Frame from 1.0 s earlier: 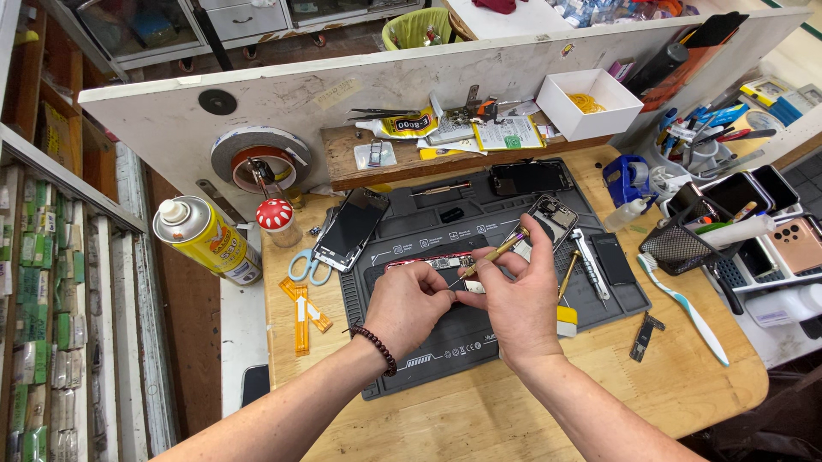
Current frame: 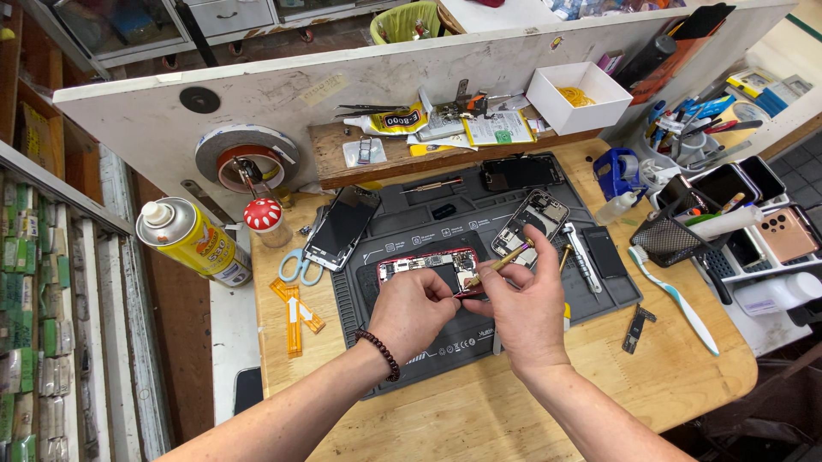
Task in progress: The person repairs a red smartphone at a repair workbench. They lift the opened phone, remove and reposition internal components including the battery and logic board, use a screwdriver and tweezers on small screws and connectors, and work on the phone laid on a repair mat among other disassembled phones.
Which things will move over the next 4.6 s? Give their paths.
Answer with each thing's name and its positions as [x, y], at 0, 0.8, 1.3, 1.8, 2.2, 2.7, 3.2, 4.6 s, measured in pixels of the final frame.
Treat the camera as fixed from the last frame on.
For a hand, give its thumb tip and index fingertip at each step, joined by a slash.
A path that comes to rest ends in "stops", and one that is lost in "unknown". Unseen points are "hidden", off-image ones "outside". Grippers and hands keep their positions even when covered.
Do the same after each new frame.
gold precision screwdriver: [497, 266] [452, 213] [437, 208] [443, 208] [426, 215] [422, 218] [421, 218] [410, 226]
left hand: [454, 302]/[446, 303] [403, 309]/[387, 257] [409, 316]/[408, 265] [408, 316]/[412, 267] [408, 310]/[414, 257] stops
right hand: [482, 267]/[523, 228] [440, 220]/[473, 172] [430, 222]/[445, 169] [436, 219]/[453, 167] [421, 226]/[432, 173] [418, 231]/[425, 179] [417, 233]/[424, 180] [413, 237]/[400, 215]

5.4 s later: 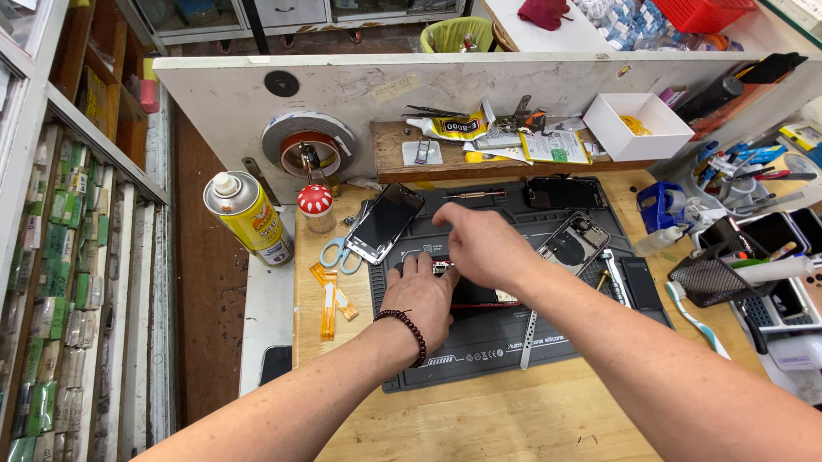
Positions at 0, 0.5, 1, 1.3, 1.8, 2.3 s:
gold precision screwdriver: [519, 265] [555, 283] [586, 327] [568, 308] [555, 281] [552, 310]
left hand: [442, 316]/[452, 274] [450, 326]/[461, 266] [464, 327]/[462, 270] [473, 320]/[449, 263] stops
right hand: [455, 239]/[441, 217] [578, 266]/[581, 277] [615, 277]/[594, 301] [577, 291]/[566, 293] [562, 264]/[555, 272] [542, 311]/[552, 293]

